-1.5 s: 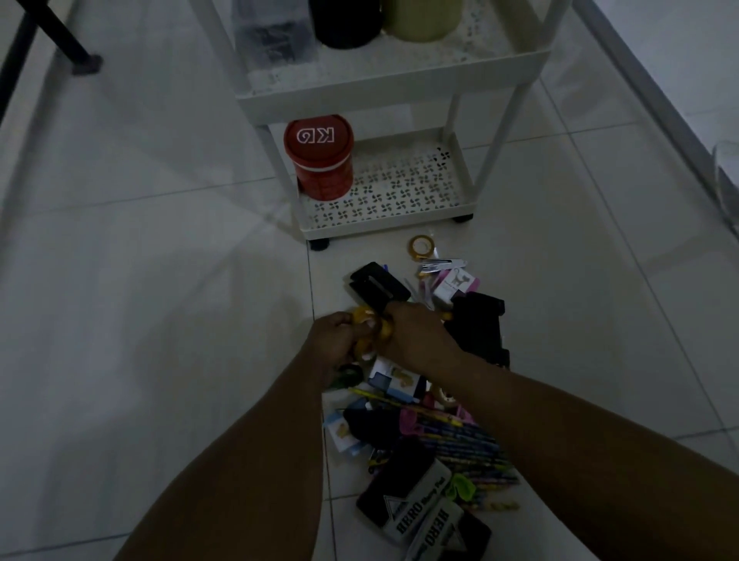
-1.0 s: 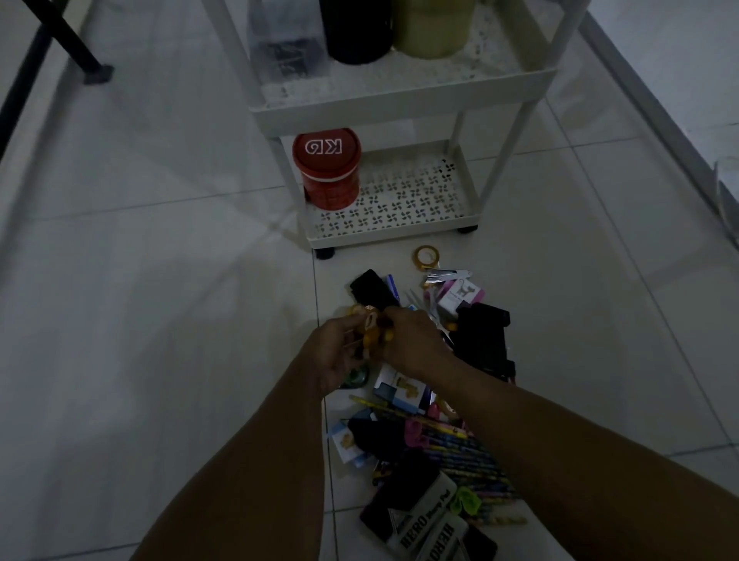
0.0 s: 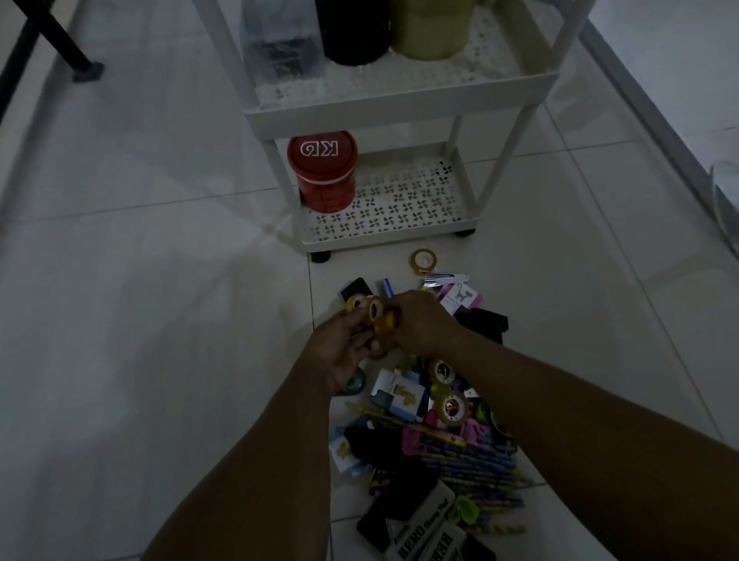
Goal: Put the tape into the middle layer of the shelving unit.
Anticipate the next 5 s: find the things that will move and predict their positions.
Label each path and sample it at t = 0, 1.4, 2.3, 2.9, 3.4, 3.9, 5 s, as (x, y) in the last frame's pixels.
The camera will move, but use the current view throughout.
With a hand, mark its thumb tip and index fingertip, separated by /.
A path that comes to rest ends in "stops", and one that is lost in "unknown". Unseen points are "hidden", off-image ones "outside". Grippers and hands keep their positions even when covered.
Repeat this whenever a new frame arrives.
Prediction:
stack of small orange tape rolls: (364, 308) (364, 341) (381, 341) hidden hidden hidden (441, 71)
stack of small orange tape rolls: (386, 323) hidden hidden hidden (443, 189) hidden hidden
left hand: (368, 305)/(377, 307) (380, 344)/(358, 351) (387, 334)/(376, 341) (364, 344)/(360, 331) (416, 179)/(406, 161) (467, 38)/(454, 20) (459, 50)/(440, 66)
right hand: (373, 343)/(387, 323) (422, 255)/(419, 243) (408, 267)/(396, 254) (423, 245)/(414, 236) (452, 183)/(449, 168) (474, 39)/outside (476, 32)/(484, 18)

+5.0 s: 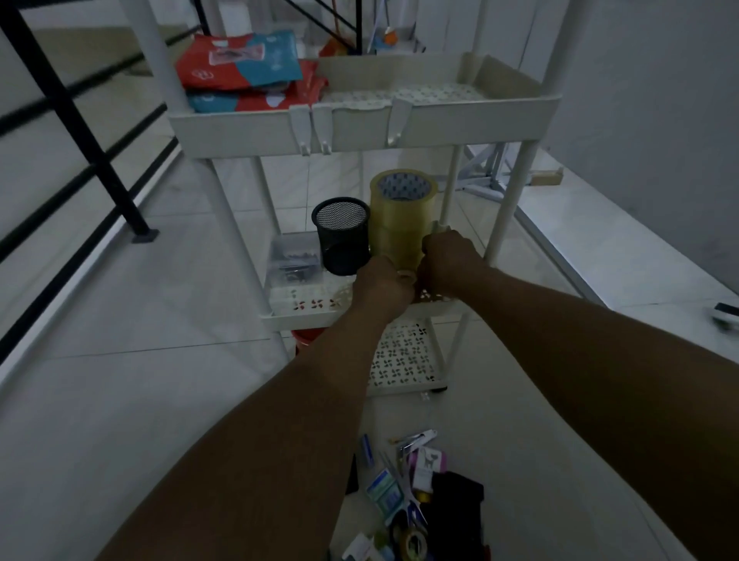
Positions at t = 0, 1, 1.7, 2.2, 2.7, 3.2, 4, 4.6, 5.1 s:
small yellowish tape roll: (415, 544) (415, 544) (415, 544) (415, 544) hidden hidden (405, 452) (397, 268) (412, 268)
small yellowish tape roll: outside outside outside outside hidden hidden (418, 482) (430, 253) (430, 248)
left hand: (411, 280)/(400, 287) (402, 279)/(402, 279) (397, 273)/(401, 279) (409, 346)/(411, 329) (404, 536)/(411, 506) (402, 554)/(409, 522) (407, 468)/(407, 429) (403, 277)/(392, 269) (417, 278)/(400, 260)
right hand: (423, 269)/(429, 259) (429, 245)/(436, 236) (405, 274)/(424, 241) (440, 355)/(424, 324) (407, 559)/(415, 546) outside/(411, 542) (423, 471)/(424, 477) (440, 246)/(440, 234) (442, 227)/(449, 221)

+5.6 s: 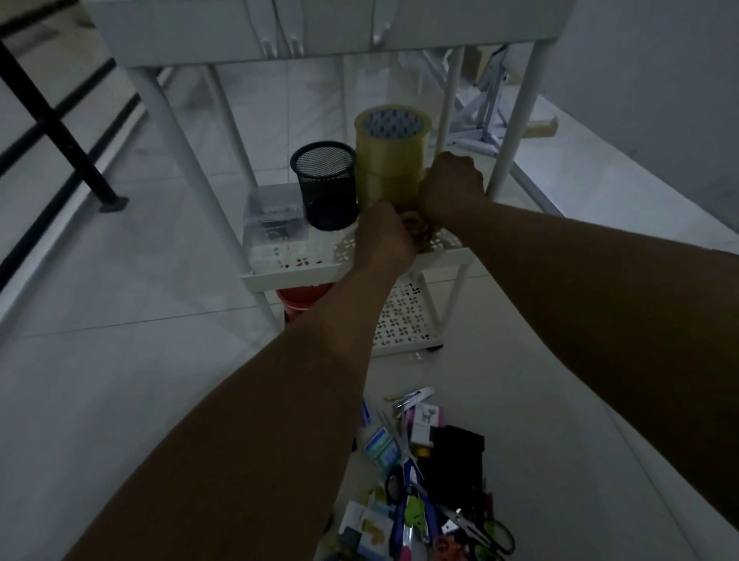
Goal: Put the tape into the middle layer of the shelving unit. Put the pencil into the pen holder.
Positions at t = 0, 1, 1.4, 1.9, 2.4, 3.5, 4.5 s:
left hand: (419, 230)/(398, 214) (433, 228)/(410, 232) (411, 252)/(394, 215) (408, 503)/(403, 482) outside outside outside
right hand: (431, 179)/(436, 172) (422, 184)/(444, 154) (416, 215)/(427, 184) (433, 472)/(430, 457) outside outside outside

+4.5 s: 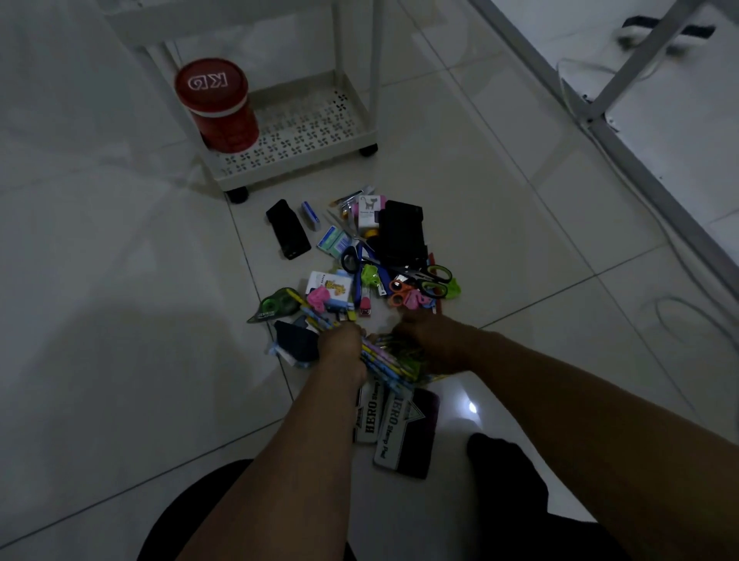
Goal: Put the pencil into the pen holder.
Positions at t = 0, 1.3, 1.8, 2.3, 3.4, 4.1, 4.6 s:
bunch of colorful pencils: (358, 347) (351, 355) (365, 346) (323, 291) (319, 273) (323, 211) (262, 143)
bunch of blue and yellow pencils: (406, 353) (393, 347) (412, 322) (405, 280) (356, 249) (349, 210) (335, 84)
left hand: (365, 333)/(360, 329) (362, 330)/(367, 339) (373, 320)/(370, 324) (333, 267)/(329, 271) (329, 224)/(325, 236) (350, 166)/(338, 176) (276, 94)/(275, 99)
right hand: (414, 361)/(396, 331) (404, 349)/(390, 323) (431, 316)/(420, 304) (440, 282)/(441, 281) (339, 260)/(321, 240) (335, 207)/(321, 210) (291, 86)/(314, 104)

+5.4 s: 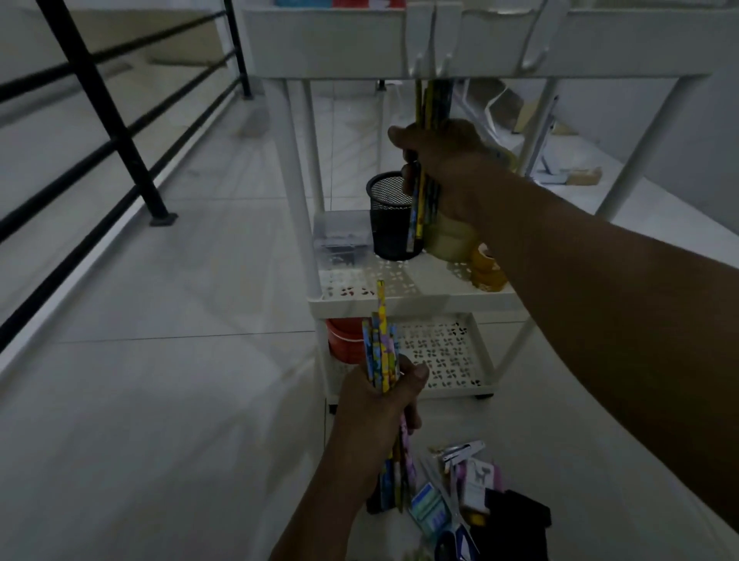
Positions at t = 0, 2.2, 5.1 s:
bunch of colorful pencils: (387, 393) (394, 398) (356, 164)
bunch of blue and yellow pencils: (426, 162) (478, 137) (433, 164)
left hand: (420, 366)/(413, 373) (428, 387)/(421, 387) (381, 134)/(373, 147)
right hand: (390, 131)/(405, 146) (465, 144)/(459, 131) (424, 123)/(415, 152)

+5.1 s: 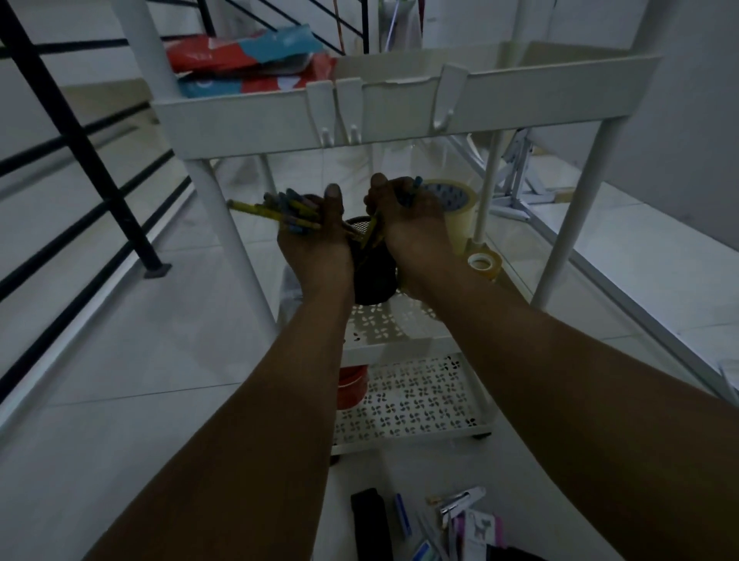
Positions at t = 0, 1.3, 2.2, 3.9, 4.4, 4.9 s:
bunch of colorful pencils: (309, 217) (356, 209) (374, 226) (381, 219) hidden hidden
bunch of blue and yellow pencils: (387, 211) (375, 226) (394, 204) (389, 213) hidden hidden
left hand: (331, 187)/(325, 200) (356, 175)/(371, 186) (374, 210)/(387, 189) (399, 246)/(355, 203) unknown
right hand: (372, 173)/(368, 200) (339, 177)/(364, 147) (377, 134)/(387, 142) (380, 197)/(382, 171) unknown

